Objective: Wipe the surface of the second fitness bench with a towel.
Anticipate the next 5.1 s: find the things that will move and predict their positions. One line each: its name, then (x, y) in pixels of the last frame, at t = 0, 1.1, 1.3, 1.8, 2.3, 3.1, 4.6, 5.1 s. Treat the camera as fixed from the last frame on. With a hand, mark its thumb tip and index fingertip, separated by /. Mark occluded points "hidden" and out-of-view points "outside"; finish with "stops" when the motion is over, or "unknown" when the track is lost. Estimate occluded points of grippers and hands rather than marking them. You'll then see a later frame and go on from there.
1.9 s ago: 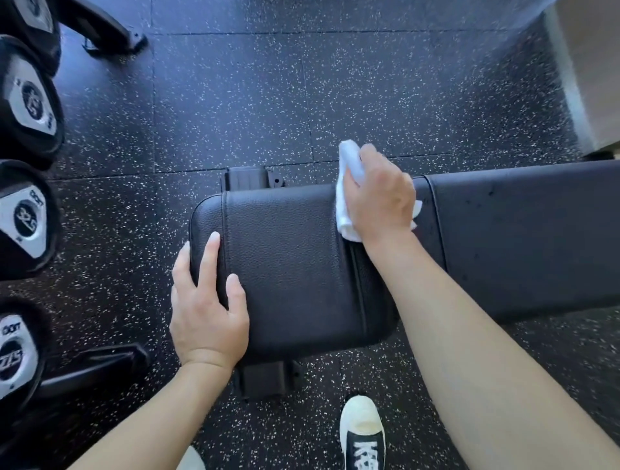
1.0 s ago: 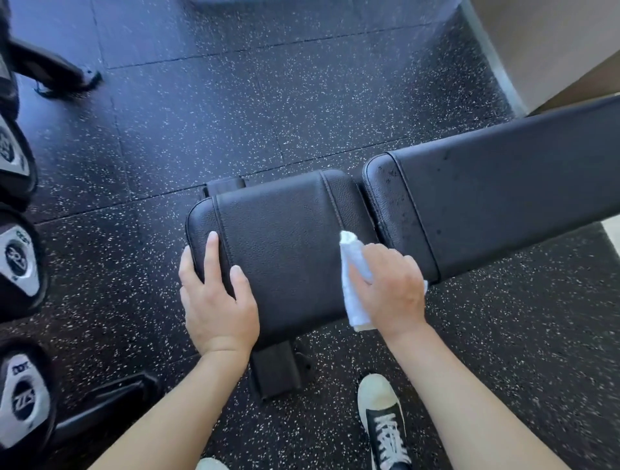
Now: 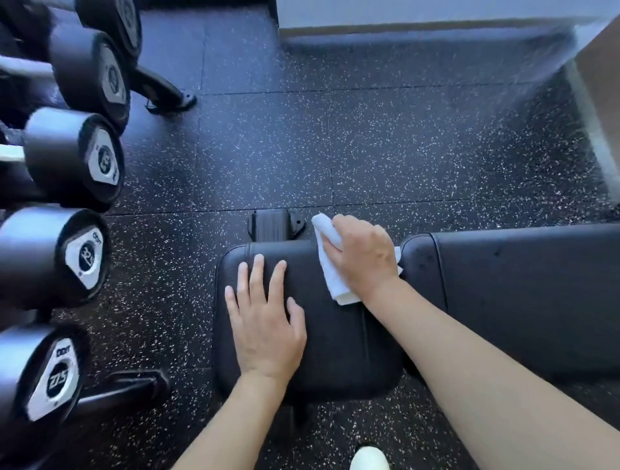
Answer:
white towel: (338, 262) (361, 239) (347, 237) (334, 239) (247, 238) (245, 248) (219, 345) (276, 277)
left hand: (287, 300)/(278, 266) (289, 303)/(278, 263) (292, 306)/(280, 267) (293, 306)/(280, 268) (292, 305)/(279, 269) (285, 307)/(282, 280) (271, 445)/(257, 381) (229, 399)/(243, 349)
right hand: (329, 232)/(343, 242) (334, 226)/(354, 222) (318, 226)/(339, 224) (307, 227)/(326, 228) (237, 224)/(244, 224) (217, 236)/(234, 237) (189, 347)/(200, 341) (269, 257)/(283, 260)

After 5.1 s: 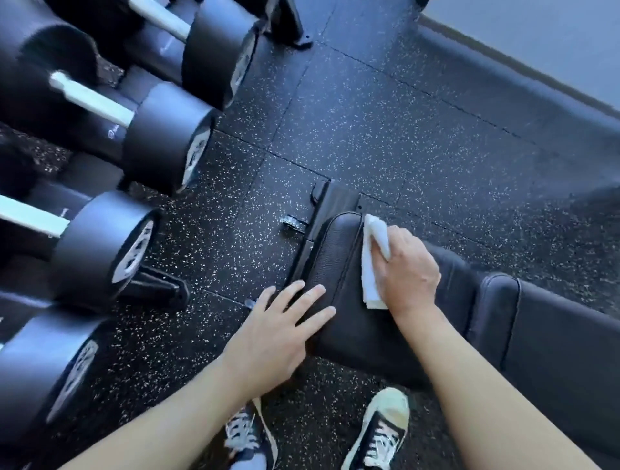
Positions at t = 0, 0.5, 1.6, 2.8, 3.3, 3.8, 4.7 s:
white towel: (377, 262) (425, 326) (433, 380) (374, 385) (326, 367) (380, 387) (461, 379)
left hand: (296, 346)/(324, 310) (394, 302)/(413, 276) (419, 317)/(453, 290) (429, 316)/(458, 295) stops
right hand: (379, 242)/(390, 251) (437, 306)/(448, 319) (437, 370)/(459, 374) (392, 394)/(382, 388) (344, 376)/(341, 370) (402, 402)/(394, 392) (476, 370)/(482, 382)

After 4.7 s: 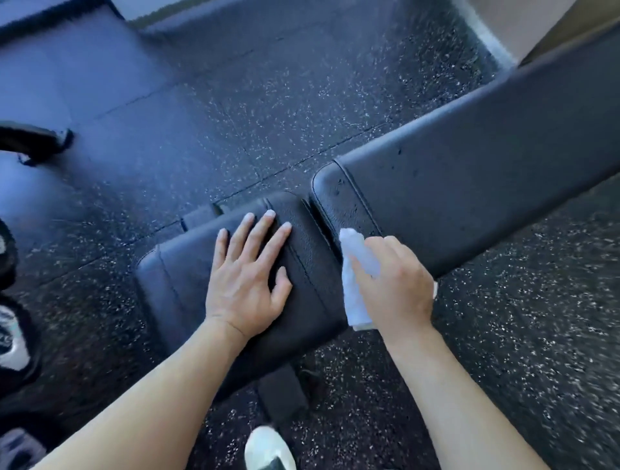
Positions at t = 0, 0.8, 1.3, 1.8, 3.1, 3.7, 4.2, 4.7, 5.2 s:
white towel: (360, 279) (360, 275) (315, 196) (400, 250) (408, 223) (343, 170) (375, 215) (391, 211) (378, 187)
left hand: (280, 269)/(281, 224) (279, 269)/(280, 225) (278, 267)/(280, 225) (317, 237)/(304, 211) stops
right hand: (367, 258)/(373, 265) (366, 243)/(369, 260) (300, 177)/(312, 180) (394, 223)/(393, 225) (403, 199)/(410, 206) (329, 148)/(343, 150) (364, 189)/(368, 200) (369, 183)/(409, 195) (370, 161)/(369, 143)

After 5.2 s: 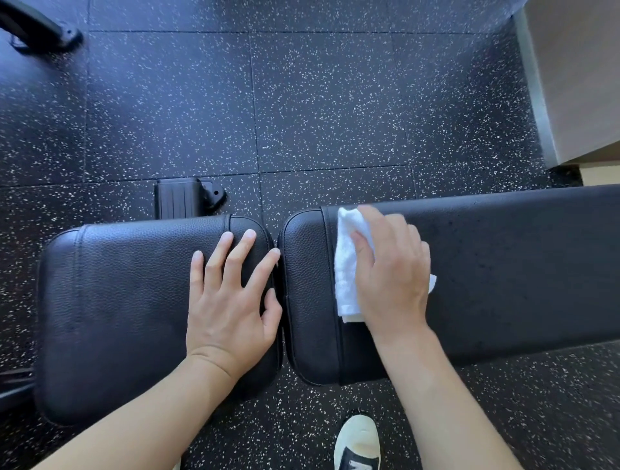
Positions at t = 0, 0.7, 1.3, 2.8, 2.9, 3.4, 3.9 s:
white towel: (354, 264) (349, 259) (350, 247) (344, 359) (344, 358) (437, 367) (416, 258)
left hand: (269, 288)/(269, 249) (269, 288)/(269, 249) (268, 287)/(269, 248) (261, 293)/(269, 254) (281, 278)/(288, 237) (357, 250)/(356, 210) (356, 248)/(355, 210)
right hand: (357, 233)/(365, 211) (334, 238)/(363, 227) (342, 210)/(363, 230) (337, 319)/(352, 339) (336, 320)/(354, 342) (435, 331)/(452, 358) (418, 221)/(426, 233)

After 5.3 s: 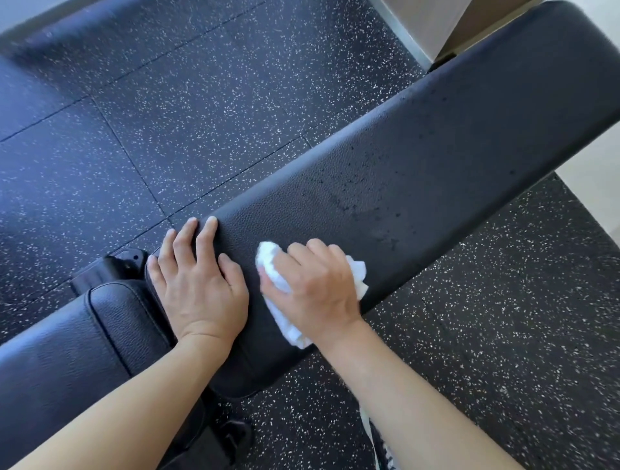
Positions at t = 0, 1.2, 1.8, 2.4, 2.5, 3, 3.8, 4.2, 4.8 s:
white towel: (288, 294) (327, 262) (232, 220) (260, 181) (214, 213) (294, 157) (310, 276) (392, 270) (336, 204)
left hand: (222, 258)/(206, 223) (223, 258)/(206, 223) (221, 260)/(196, 227) (223, 258)/(199, 227) (221, 259)/(196, 230) (222, 257)/(197, 231) (219, 257)/(198, 232) (307, 225)/(297, 188) (307, 226)/(291, 191)
right hand: (274, 254)/(288, 261) (300, 236)/(329, 246) (205, 204)/(222, 201) (230, 155)/(246, 161) (179, 189)/(195, 193) (269, 134)/(290, 144) (285, 248)/(311, 259) (381, 245)/(398, 250) (323, 179)/(335, 172)

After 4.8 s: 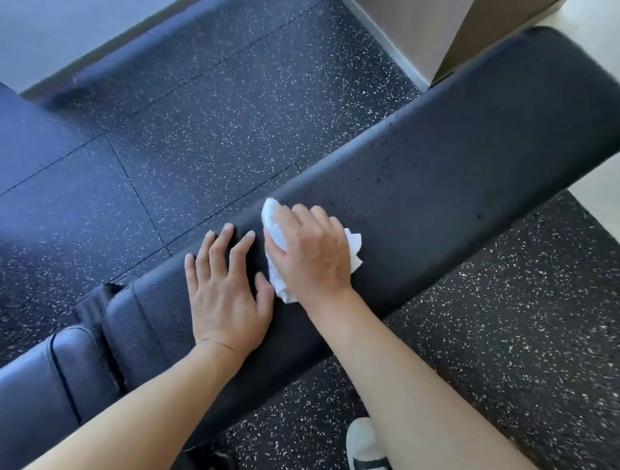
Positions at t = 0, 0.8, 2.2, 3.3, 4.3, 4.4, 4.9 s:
white towel: (289, 252) (334, 278) (376, 273) (316, 265) (342, 175) (308, 187) (346, 160)
right hand: (276, 227)/(287, 220) (321, 249)/(332, 256) (383, 247)/(386, 257) (299, 237)/(313, 243) (339, 145)/(348, 162) (302, 164)/(308, 173) (329, 144)/(339, 143)

